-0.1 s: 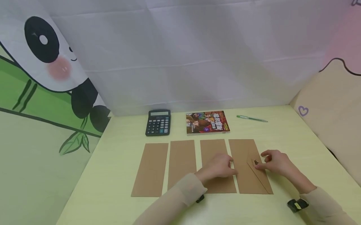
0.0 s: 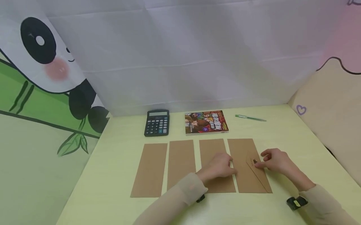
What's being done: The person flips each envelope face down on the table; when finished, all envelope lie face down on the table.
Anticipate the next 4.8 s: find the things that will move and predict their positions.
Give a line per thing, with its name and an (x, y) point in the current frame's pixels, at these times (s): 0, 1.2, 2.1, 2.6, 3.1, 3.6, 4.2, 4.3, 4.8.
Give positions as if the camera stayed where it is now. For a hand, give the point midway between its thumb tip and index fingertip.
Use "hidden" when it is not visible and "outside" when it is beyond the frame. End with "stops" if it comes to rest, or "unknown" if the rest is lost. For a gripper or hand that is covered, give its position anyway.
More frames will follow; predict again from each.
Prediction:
left hand: (227, 170) (227, 170) (237, 163) (242, 159) (244, 153) (244, 150) (237, 149) (237, 150) (234, 150)
right hand: (253, 160) (253, 158) (255, 152) (247, 158) (242, 156) (243, 154) (242, 156) (244, 158) (246, 161)

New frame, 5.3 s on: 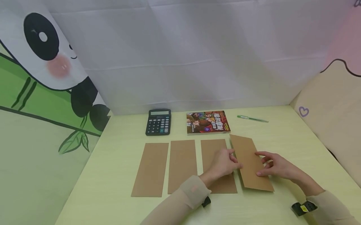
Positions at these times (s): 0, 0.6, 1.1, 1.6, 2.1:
left hand: (233, 157) (234, 165) (233, 170) stops

